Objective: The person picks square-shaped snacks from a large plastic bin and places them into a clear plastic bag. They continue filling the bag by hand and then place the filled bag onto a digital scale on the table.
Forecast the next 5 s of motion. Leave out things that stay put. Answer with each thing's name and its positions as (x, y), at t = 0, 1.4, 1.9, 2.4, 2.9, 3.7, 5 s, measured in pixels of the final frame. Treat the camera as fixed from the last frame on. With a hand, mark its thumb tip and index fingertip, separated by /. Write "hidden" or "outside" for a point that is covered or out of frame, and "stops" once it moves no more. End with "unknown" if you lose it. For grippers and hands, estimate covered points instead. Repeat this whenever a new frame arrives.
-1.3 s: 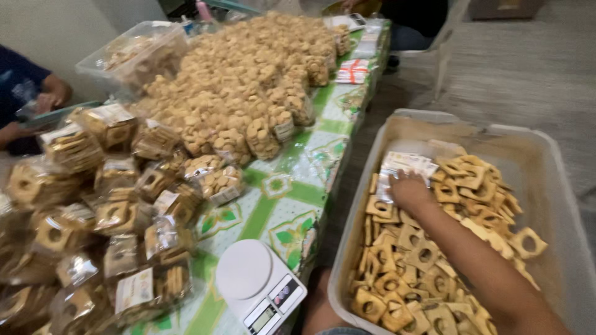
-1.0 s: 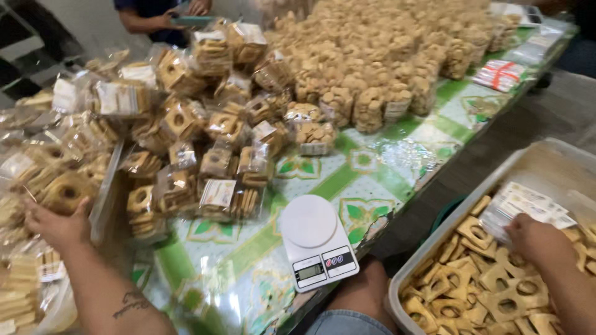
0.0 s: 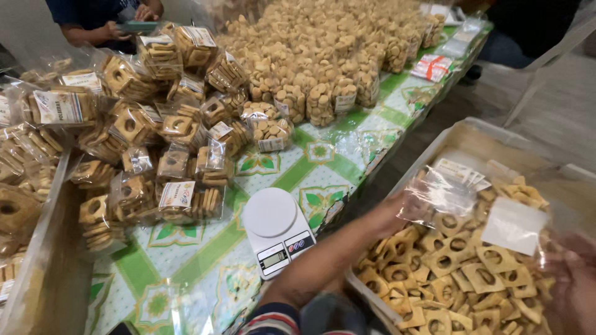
clear plastic bag with white label: (484, 216) (509, 204) (510, 226) (477, 218) (486, 208) (459, 198) (481, 194)
left hand: (413, 186)/(425, 180) (502, 213)/(473, 200) (484, 233)/(500, 231) (486, 249)/(477, 196) (489, 258)/(497, 226) (456, 237)/(460, 231) (462, 234)/(471, 224)
right hand: (567, 255)/(558, 247) (548, 238)/(541, 218) (490, 258)/(504, 228) (474, 264)/(489, 232) (479, 268)/(492, 240) (459, 231)/(476, 205) (457, 230)/(487, 204)

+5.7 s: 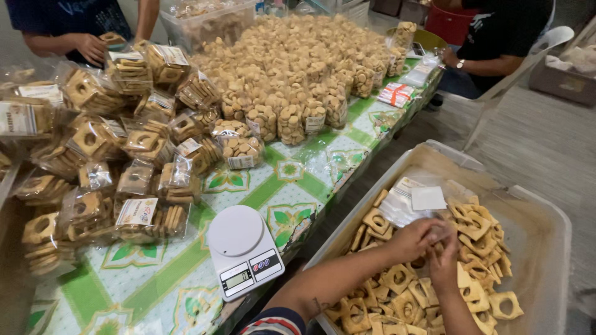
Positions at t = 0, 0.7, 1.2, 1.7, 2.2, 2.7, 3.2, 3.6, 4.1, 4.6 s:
clear plastic bag with white label: (432, 214) (419, 209) (431, 210) (448, 224) (445, 213) (437, 264) (448, 264) (456, 313) (447, 317) (447, 307)
left hand: (437, 239)/(445, 227) (439, 266)/(454, 247) (433, 256)/(450, 246) (431, 240)/(442, 227) (432, 249)/(462, 231) (447, 301)/(470, 273) (398, 269)/(430, 221) (419, 269)/(437, 238) (418, 267)/(421, 261) (423, 279)/(445, 254)
right hand: (426, 245)/(443, 228) (418, 256)/(427, 226) (416, 253)/(424, 236) (483, 251)/(474, 250) (438, 249)/(437, 238) (410, 264)/(422, 228) (444, 272)/(446, 239) (440, 291)/(426, 253) (416, 278)/(414, 266) (418, 271)/(417, 268)

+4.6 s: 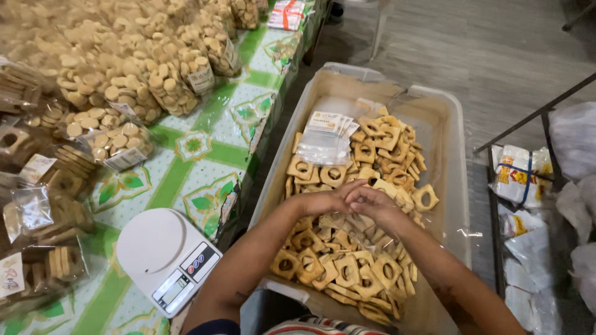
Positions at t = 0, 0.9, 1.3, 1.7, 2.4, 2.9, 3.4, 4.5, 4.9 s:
clear plastic bag with white label: (377, 228) (377, 215) (376, 216) (387, 222) (386, 235) (382, 231) (385, 226) (342, 151) (325, 124)
left hand: (352, 214)/(365, 181) (351, 176)/(362, 167) (341, 185)/(359, 170) (361, 200)/(367, 171) (355, 217)/(371, 179) (360, 202)/(374, 182) (364, 202)/(370, 173) (291, 154)/(287, 113) (263, 140)/(266, 110)
right hand: (347, 206)/(346, 202) (350, 202)/(347, 193) (353, 202)/(346, 198) (348, 207)/(351, 208) (347, 211)/(345, 212) (336, 222)/(338, 214) (340, 202)/(339, 202) (403, 162)/(399, 161) (346, 189)/(347, 179)

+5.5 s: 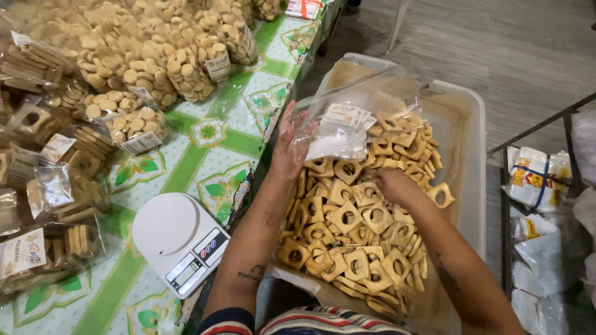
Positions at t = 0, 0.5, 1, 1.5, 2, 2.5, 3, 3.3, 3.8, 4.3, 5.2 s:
clear plastic bag with white label: (354, 119) (349, 114) (348, 111) (349, 111) (346, 113) (345, 114) (347, 111) (346, 107) (348, 112) (347, 115) (371, 173)
handful of square ring biscuits: hidden (348, 194) (352, 179) (325, 166) (360, 180) (374, 203) (370, 205) (402, 152) (411, 134) (356, 169) (422, 196)
left hand: (290, 130)/(293, 103) (285, 129)/(289, 102) (281, 127)/(287, 102) (282, 126)/(287, 102) (278, 128)/(287, 106) (278, 127)/(287, 107) (277, 127)/(284, 107) (276, 127)/(282, 108) (283, 126)/(285, 107) (284, 129)/(285, 110) (314, 139)/(327, 134)
right hand: (374, 188)/(372, 181) (355, 192)/(357, 188) (351, 195)/(344, 181) (329, 177)/(320, 161) (376, 199)/(365, 184) (385, 209)/(368, 190) (385, 200)/(380, 194) (400, 164)/(403, 151) (424, 146)/(423, 133) (370, 192)/(351, 171) (425, 204)/(427, 166)

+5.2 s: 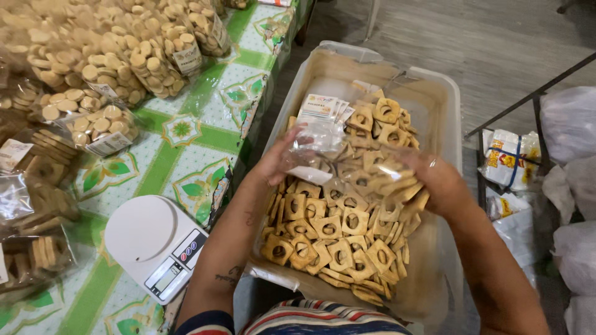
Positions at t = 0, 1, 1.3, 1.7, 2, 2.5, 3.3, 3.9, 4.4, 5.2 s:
clear plastic bag with white label: (349, 163) (355, 176) (379, 200) (382, 216) (386, 202) (391, 200) (387, 197) (392, 196) (382, 202) (388, 207)
handful of square ring biscuits: (399, 184) (400, 197) (360, 195) (357, 210) (364, 191) (367, 189) (362, 194) (357, 187) (354, 200) (363, 201)
left hand: (290, 131)/(304, 126) (308, 137)/(326, 129) (346, 167)/(359, 156) (356, 186)/(361, 168) (346, 175)/(350, 156) (338, 173)/(348, 153) (332, 173)/(343, 153) (335, 184)/(344, 152) (344, 187)/(353, 158) (361, 196)/(366, 167)
right hand: (402, 191)/(403, 154) (397, 192)/(382, 179) (364, 203)/(358, 177) (367, 220)/(351, 187) (376, 217)/(370, 181) (378, 209)/(376, 188) (389, 226)/(367, 204) (373, 206)/(385, 196) (361, 207)/(362, 174) (382, 219)/(364, 182)

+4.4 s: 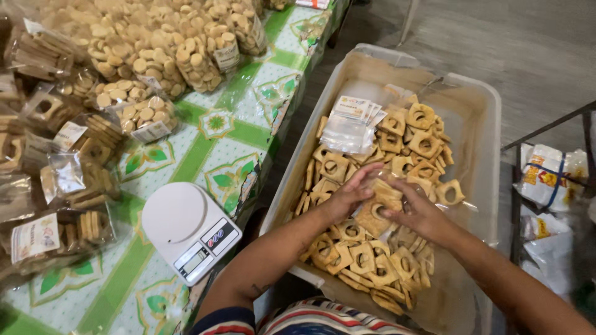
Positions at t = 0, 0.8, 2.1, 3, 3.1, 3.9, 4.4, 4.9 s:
clear plastic bag with white label: (410, 209) (415, 215) (397, 158) (373, 130) (373, 127) stops
handful of square ring biscuits: (380, 205) (389, 207) (352, 159) (336, 149) stops
handful of square ring biscuits: hidden hidden hidden hidden hidden (347, 184) (360, 194) (390, 172)
left hand: (372, 190)/(382, 162) (388, 201)/(394, 172) (318, 139)/(337, 126) (298, 134)/(323, 120) stops
right hand: (386, 213)/(390, 179) (407, 227)/(392, 188) (485, 151)/(484, 145) (405, 181)/(399, 169) (399, 181)/(393, 172) (344, 182)/(347, 174) (364, 205)/(359, 185) (381, 180)/(386, 163)

